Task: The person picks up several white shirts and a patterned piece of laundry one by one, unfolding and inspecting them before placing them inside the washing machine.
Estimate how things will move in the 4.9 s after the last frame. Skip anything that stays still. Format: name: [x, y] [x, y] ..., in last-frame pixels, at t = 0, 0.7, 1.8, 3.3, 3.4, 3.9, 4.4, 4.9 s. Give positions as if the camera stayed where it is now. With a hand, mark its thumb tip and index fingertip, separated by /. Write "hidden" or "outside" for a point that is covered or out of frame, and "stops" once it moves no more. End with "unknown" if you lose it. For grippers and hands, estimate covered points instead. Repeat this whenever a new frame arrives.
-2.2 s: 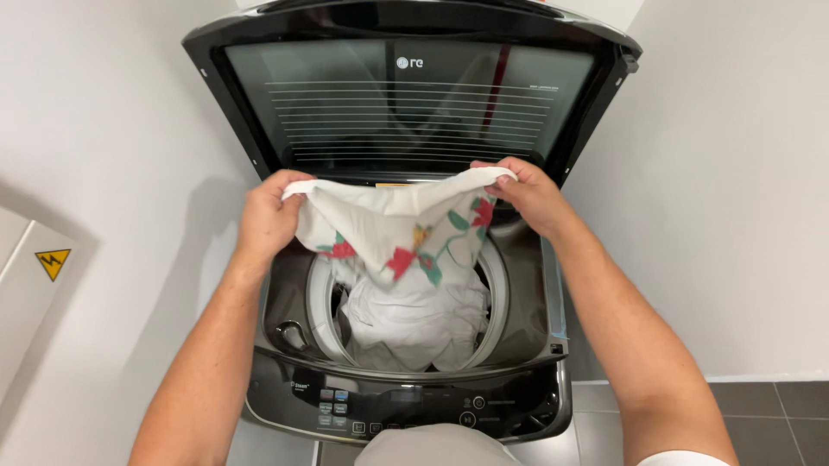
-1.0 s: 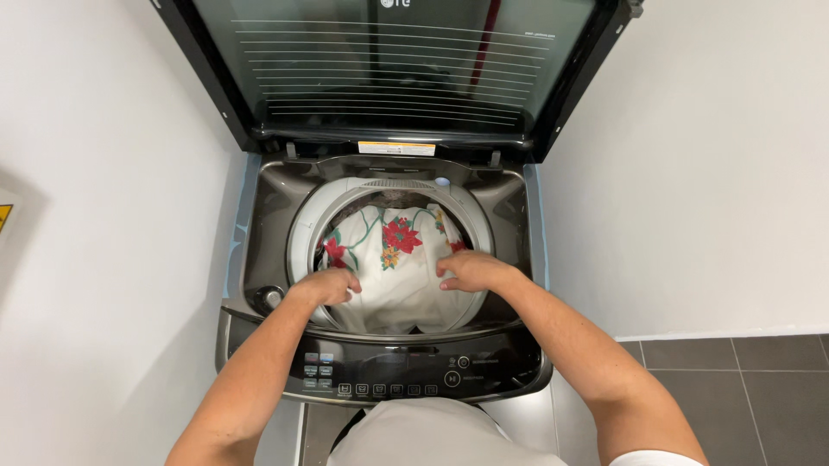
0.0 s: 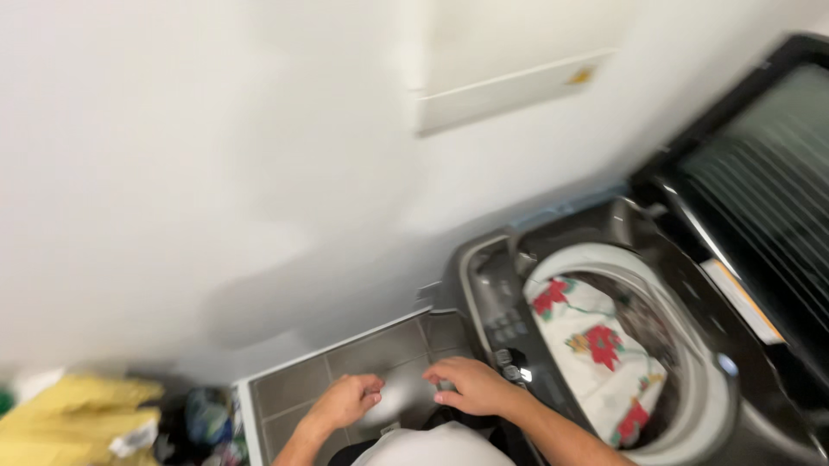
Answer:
plain white shirt: hidden outside outside outside outside [196, 416] [234, 385] [287, 333]
left hand: [379, 397]/[382, 386] outside outside outside outside outside [148, 368]/[154, 364] [151, 384]/[161, 375]
right hand: [436, 398]/[426, 379] [335, 453]/[322, 442] outside outside outside [123, 377]/[127, 369] [214, 355]/[224, 357] [303, 259]/[301, 260]

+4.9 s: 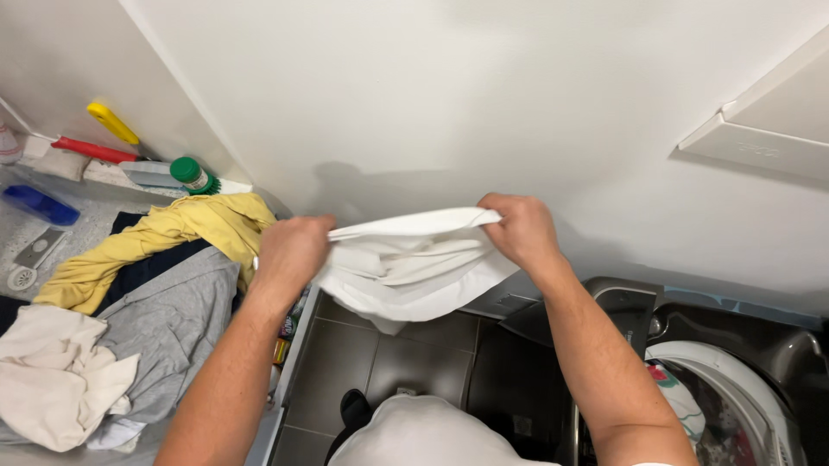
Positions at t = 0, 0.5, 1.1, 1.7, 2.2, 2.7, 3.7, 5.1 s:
plain white shirt: [412, 265] [417, 263] [383, 299] [373, 241] [396, 327] [393, 332] [360, 321] [378, 325]
left hand: [323, 240]/[330, 238] [306, 262]/[308, 253] [290, 300]/[284, 288] [289, 330]/[294, 325] [346, 342]/[328, 305] [363, 305]/[373, 300] [333, 304]/[337, 288] [345, 347]/[343, 331]
right hand: [478, 215]/[477, 215] [521, 233]/[517, 227] [469, 279]/[477, 276] [465, 307]/[473, 304] [432, 281]/[428, 271] [413, 276]/[406, 276] [399, 281]/[402, 253] [416, 296]/[408, 283]

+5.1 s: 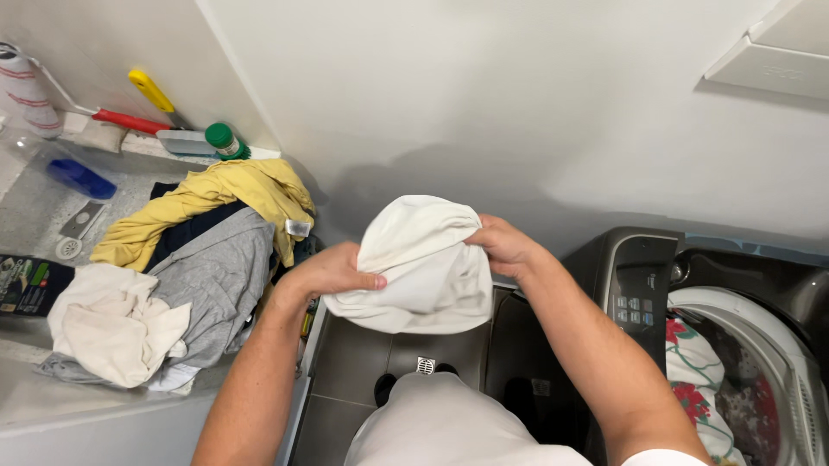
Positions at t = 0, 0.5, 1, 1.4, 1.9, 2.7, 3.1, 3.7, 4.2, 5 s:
plain white shirt: [417, 265] [418, 271] [450, 260] [425, 264] [408, 281] [450, 284] [439, 283] [412, 293] [421, 288] [395, 247]
left hand: [389, 283]/[385, 273] [377, 225]/[396, 240] [420, 273]/[422, 282] [370, 222]/[385, 215] [405, 234]/[395, 222] [432, 234]/[432, 238] [431, 229]/[429, 233] [424, 239]/[416, 237] [406, 220]/[396, 220] [301, 172]/[306, 179]
right hand: [452, 239]/[443, 228] [467, 232]/[441, 222] [467, 216]/[446, 215] [461, 219]/[495, 184] [444, 217]/[438, 228] [440, 238]/[446, 229] [449, 233]/[455, 239] [442, 230]/[444, 235] [435, 245]/[450, 230] [452, 288]/[467, 284]

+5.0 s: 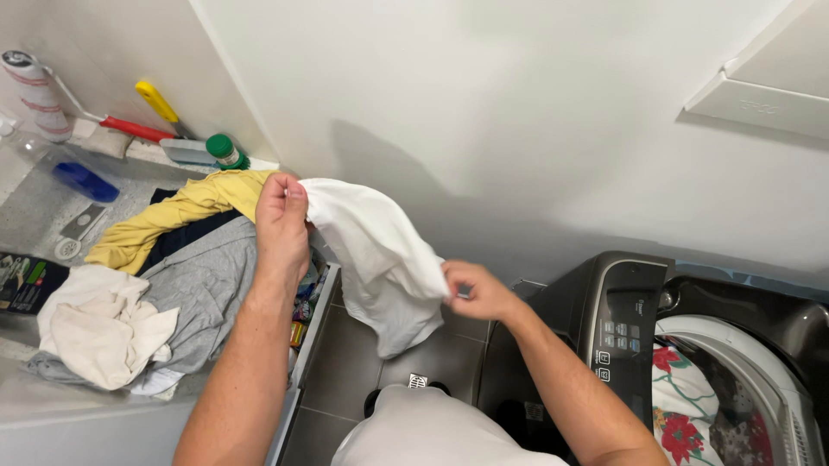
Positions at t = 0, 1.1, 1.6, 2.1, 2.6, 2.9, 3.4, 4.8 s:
plain white shirt: [382, 259] [355, 273] [346, 267] [434, 271] [470, 278] [450, 274] [418, 282] [401, 297]
left hand: [292, 182]/[297, 189] [338, 185]/[337, 190] [244, 165]/[251, 177] [333, 299]/[328, 299] [457, 261]/[433, 242] [423, 224]/[427, 227] [417, 226]/[418, 233] [352, 289]/[354, 257]
right hand: [439, 302]/[454, 298] [391, 278]/[389, 256] [421, 312]/[424, 303] [478, 232]/[494, 257] [507, 230]/[524, 244] [497, 231]/[512, 229] [428, 260]/[435, 255] [480, 244]/[482, 242]

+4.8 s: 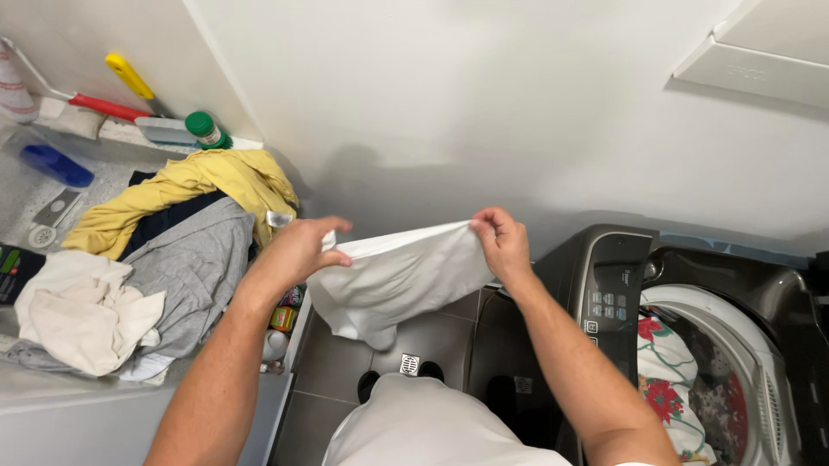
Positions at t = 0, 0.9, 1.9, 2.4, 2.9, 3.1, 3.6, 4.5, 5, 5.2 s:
plain white shirt: [395, 274] [382, 195] [396, 229] [390, 225] [435, 232] [446, 251] [479, 247] [787, 360] [790, 369] [811, 392]
left hand: [346, 266]/[346, 235] [307, 239]/[326, 210] [369, 171]/[377, 192] [307, 221]/[274, 170] [444, 271]/[422, 241] [445, 280]/[446, 252] [447, 289]/[448, 260] [675, 254]/[669, 261] outside outside
right hand: [472, 220]/[474, 218] [464, 239]/[449, 224] [391, 268]/[398, 257] [432, 227]/[438, 219] [441, 186]/[439, 195] [470, 189]/[463, 197] [558, 198]/[545, 172] outside outside [804, 390]/outside

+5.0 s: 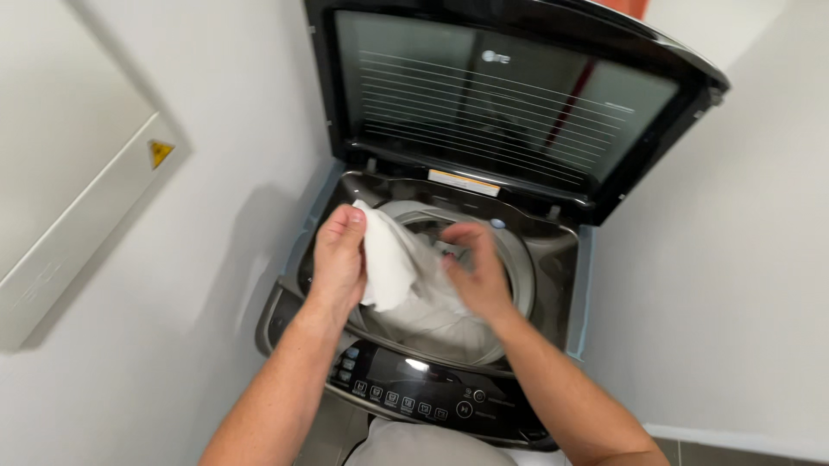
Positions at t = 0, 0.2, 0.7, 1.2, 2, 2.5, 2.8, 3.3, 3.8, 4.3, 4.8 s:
plain white shirt: [402, 278] [423, 265] [437, 247] [432, 284] [401, 259] [403, 270] [404, 259] [420, 296] [437, 194] [443, 255] [438, 299]
left hand: [359, 213]/[362, 226] [408, 210]/[408, 222] [354, 196]/[363, 207] [433, 239]/[440, 238] [287, 173]/[303, 182] [292, 202]/[285, 209] [283, 211]/[285, 206] [342, 270]/[354, 277] [333, 167]/[343, 149] [385, 264]/[380, 264] [364, 302]/[376, 304]
right hand: [446, 260]/[454, 228] [420, 275]/[434, 249] [532, 218]/[524, 211] [438, 242]/[448, 231] [498, 243]/[487, 240] [527, 255]/[518, 246] [555, 243]/[544, 230] [527, 278]/[516, 284] [571, 188]/[560, 176] [507, 285]/[503, 281] [517, 327]/[509, 336]

